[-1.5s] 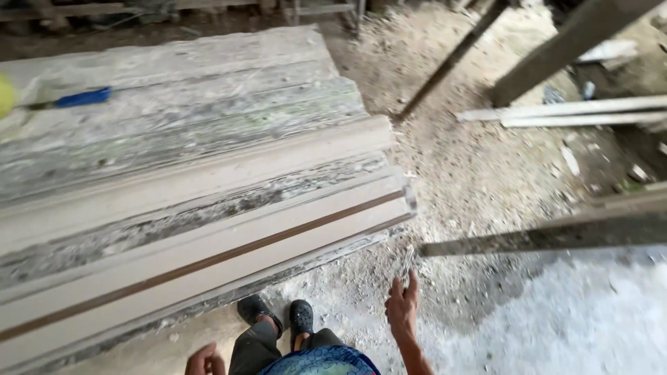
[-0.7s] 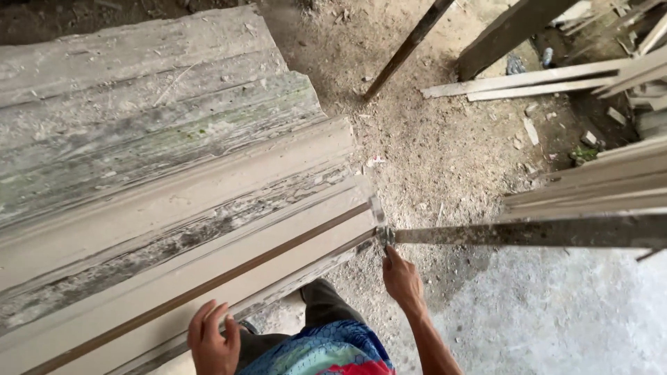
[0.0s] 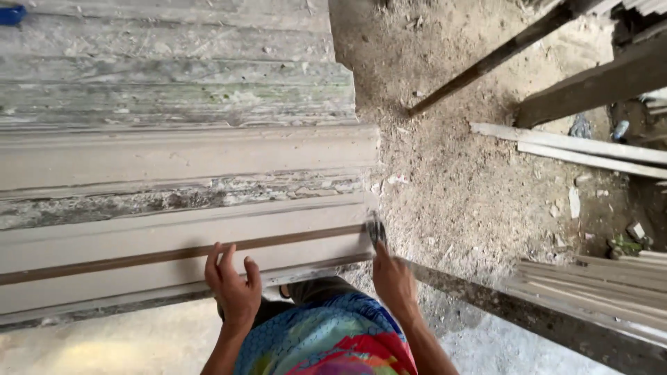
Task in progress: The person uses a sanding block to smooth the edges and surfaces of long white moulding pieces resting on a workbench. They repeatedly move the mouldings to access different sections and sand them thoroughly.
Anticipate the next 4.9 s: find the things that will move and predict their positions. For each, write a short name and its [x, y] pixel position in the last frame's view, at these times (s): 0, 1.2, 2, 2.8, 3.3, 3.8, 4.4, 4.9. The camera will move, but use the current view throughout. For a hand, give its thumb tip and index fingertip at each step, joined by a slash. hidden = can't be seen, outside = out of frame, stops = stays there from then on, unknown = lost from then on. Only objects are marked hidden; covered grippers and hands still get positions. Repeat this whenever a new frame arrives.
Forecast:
metal scraper with dark handle: [377, 235] [383, 234] [383, 237] [406, 254] [404, 244] [399, 238] [395, 235] [383, 217]
left hand: [248, 261]/[230, 247] [249, 267]/[234, 251] [259, 265]/[249, 249] [373, 230]/[374, 207] [377, 227]/[374, 202] [377, 228]/[369, 201] [381, 225]/[375, 198] [346, 245]/[332, 230]
right hand: [379, 254]/[376, 245] [381, 254]/[382, 242] [386, 250]/[385, 239] [400, 268]/[407, 257] [400, 260]/[407, 248] [396, 256]/[402, 242] [394, 255]/[398, 239] [391, 237]/[385, 227]

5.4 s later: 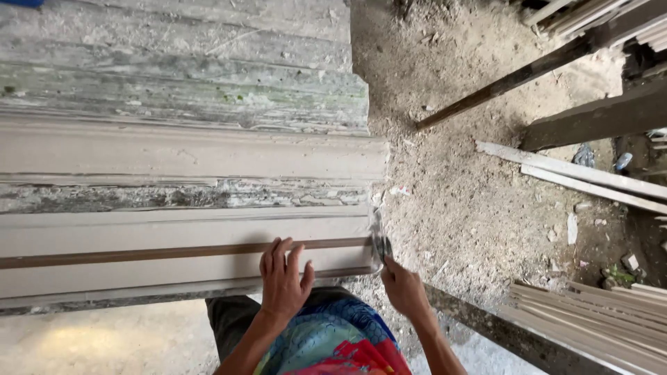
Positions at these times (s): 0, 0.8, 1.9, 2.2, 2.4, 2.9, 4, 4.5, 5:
metal scraper with dark handle: [382, 248] [396, 221] [374, 278] [375, 265] [379, 279] [376, 228] [376, 186] [185, 198] outside
left hand: [310, 265]/[301, 247] [277, 275]/[266, 258] [234, 294]/[216, 278] [232, 297]/[216, 281] [227, 296]/[207, 281] [150, 305]/[118, 310] [120, 353]/outside [51, 370]/outside outside
right hand: [386, 267]/[386, 254] [394, 218]/[385, 215] [370, 300]/[374, 282] [375, 286]/[374, 271] [378, 303]/[378, 285] [382, 244]/[380, 228] [393, 193]/[403, 199] [195, 204]/[198, 193] outside

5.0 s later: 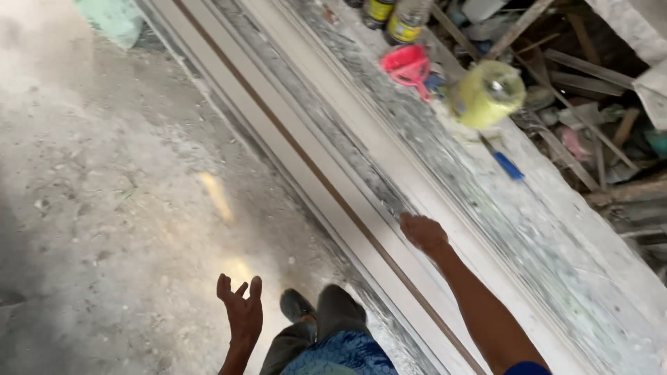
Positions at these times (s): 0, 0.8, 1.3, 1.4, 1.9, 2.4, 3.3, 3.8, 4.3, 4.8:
metal scraper with dark handle: [401, 217] [322, 100] outside outside outside outside outside outside outside outside
left hand: [258, 282]/[221, 279] [119, 98]/[100, 109] [70, 13]/[58, 32] outside/[37, 15] outside outside outside outside outside outside
right hand: [404, 225]/[407, 228] [325, 107]/[329, 107] outside outside outside outside outside outside outside outside

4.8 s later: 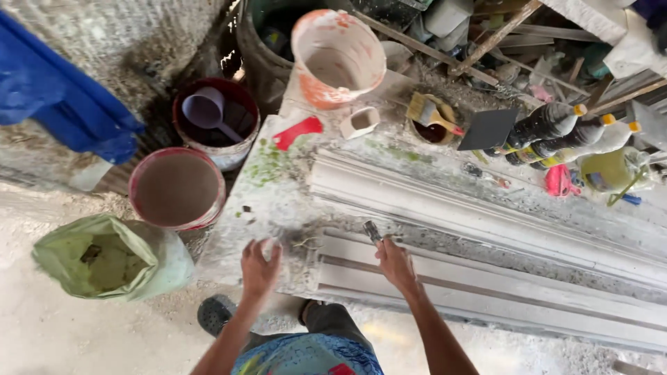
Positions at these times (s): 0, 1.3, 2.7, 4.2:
metal scraper with dark handle: [374, 234] [351, 196] [373, 203] [380, 204]
left hand: [278, 245]/[266, 239] [321, 186]/[308, 173] [321, 195]/[314, 176] [312, 196]/[306, 179]
right hand: [378, 243]/[381, 245] [356, 197]/[359, 204] [378, 205]/[383, 213] [386, 208]/[389, 213]

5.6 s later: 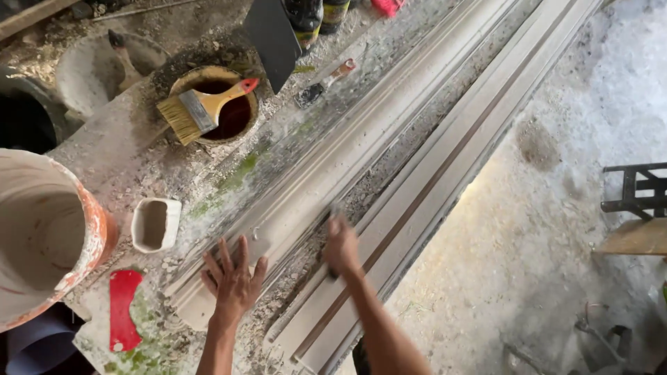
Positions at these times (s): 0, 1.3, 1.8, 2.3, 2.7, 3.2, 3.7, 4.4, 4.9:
metal scraper with dark handle: [335, 237] [513, 53] [572, 6] outside outside outside outside outside outside
left hand: [264, 263]/[242, 240] [456, 64]/[451, 39] [428, 76]/[424, 52] unknown
right hand: [339, 217]/[332, 214] [519, 31]/[508, 42] outside outside outside outside outside outside outside

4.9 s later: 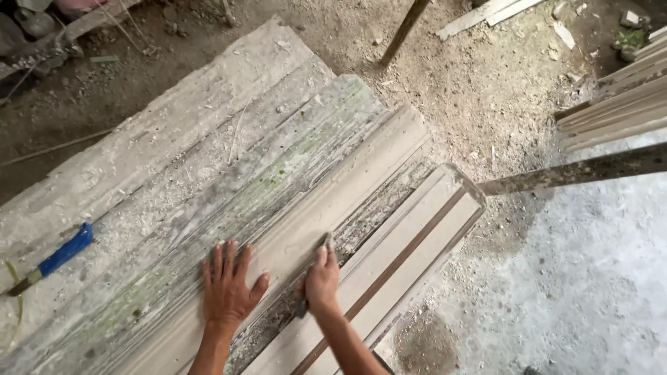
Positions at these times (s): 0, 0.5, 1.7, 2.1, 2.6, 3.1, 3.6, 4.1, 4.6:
metal scraper with dark handle: [316, 271] [404, 177] [375, 208] [359, 226] [418, 173] [354, 223] [481, 157] [444, 141] [441, 137]
left hand: [265, 276]/[247, 246] [261, 276]/[243, 245] [262, 277]/[241, 247] [269, 276]/[246, 247] [265, 283]/[244, 253] [265, 280]/[242, 251] [296, 231]/[268, 211] [416, 121]/[398, 105] [413, 120]/[396, 107]
right hand: [331, 245]/[334, 240] [409, 156]/[400, 167] [373, 201]/[379, 193] [364, 212]/[373, 209] [417, 158]/[416, 164] [350, 219]/[355, 215] [471, 138]/[465, 129] [452, 137]/[436, 144] [449, 132]/[433, 143]

